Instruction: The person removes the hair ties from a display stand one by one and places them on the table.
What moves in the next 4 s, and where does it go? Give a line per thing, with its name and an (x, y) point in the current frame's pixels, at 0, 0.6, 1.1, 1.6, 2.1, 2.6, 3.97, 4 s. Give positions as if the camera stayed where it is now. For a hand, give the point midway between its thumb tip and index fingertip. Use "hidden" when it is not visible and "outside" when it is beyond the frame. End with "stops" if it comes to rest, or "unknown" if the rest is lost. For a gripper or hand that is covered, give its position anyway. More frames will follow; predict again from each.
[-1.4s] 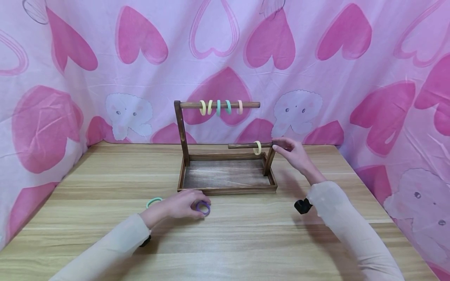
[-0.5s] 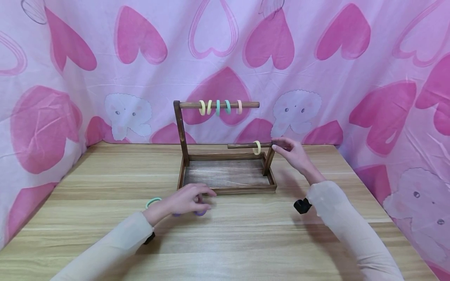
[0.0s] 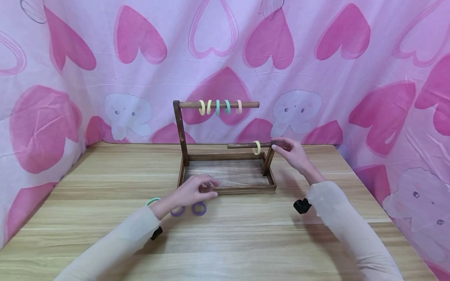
left hand: (218, 191) (221, 175) (222, 163) (229, 152) (236, 145) (245, 139) (261, 148) (261, 148)

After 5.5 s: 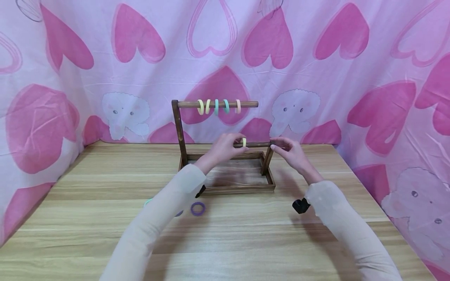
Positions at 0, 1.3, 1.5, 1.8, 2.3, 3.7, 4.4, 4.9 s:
yellow hair tie: (244, 143) (223, 143) (222, 146) (221, 150) (223, 162) (226, 200) (225, 205) (224, 205)
left hand: (249, 146) (229, 145) (227, 147) (226, 153) (227, 163) (232, 205) (230, 211) (230, 205)

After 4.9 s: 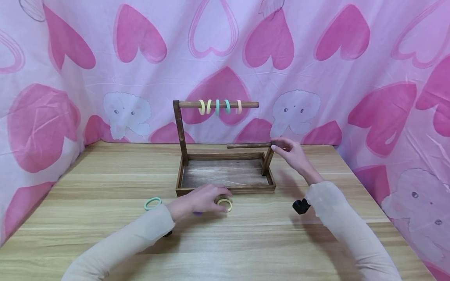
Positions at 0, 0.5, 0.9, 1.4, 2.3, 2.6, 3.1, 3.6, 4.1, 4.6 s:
left hand: (231, 205) (214, 181) (194, 177) (185, 182) stops
right hand: (273, 144) (274, 143) (273, 143) (274, 143) (269, 115) (257, 105) (242, 105) (238, 106) (238, 106) (245, 106)

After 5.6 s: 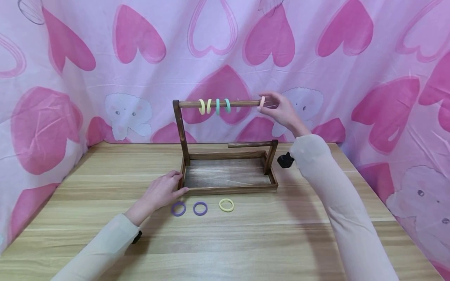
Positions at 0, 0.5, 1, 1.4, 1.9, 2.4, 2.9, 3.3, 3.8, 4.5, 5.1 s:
peach hair tie: (262, 103) (269, 106) (270, 110) (270, 115) (267, 126) (265, 143) (263, 161) (260, 176) (255, 190) (249, 199) (248, 202)
right hand: (260, 101) (268, 105) (270, 109) (270, 113) (267, 126) (264, 144) (263, 163) (258, 178) (254, 193) (248, 204) (246, 205)

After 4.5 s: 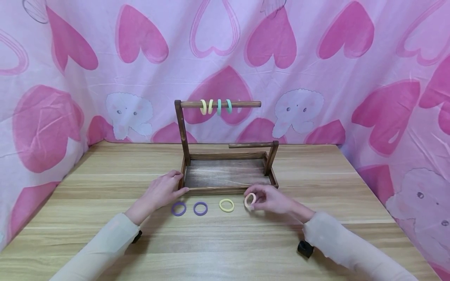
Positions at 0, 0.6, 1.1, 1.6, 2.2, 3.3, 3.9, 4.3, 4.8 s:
right hand: (248, 204) (247, 206) (249, 203) (252, 177) (254, 141) (242, 99) (230, 101) (228, 105) (227, 106)

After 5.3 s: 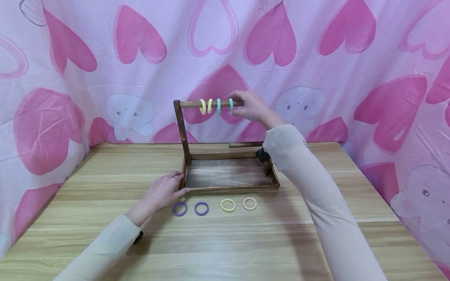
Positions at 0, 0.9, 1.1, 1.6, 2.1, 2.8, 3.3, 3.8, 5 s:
mint green hair tie: (231, 105) (243, 103) (243, 103) (245, 102) (255, 101) (270, 102) (270, 109) (269, 119) (267, 156)
right hand: (229, 106) (243, 104) (243, 103) (244, 103) (253, 101) (268, 102) (270, 109) (269, 118) (267, 156)

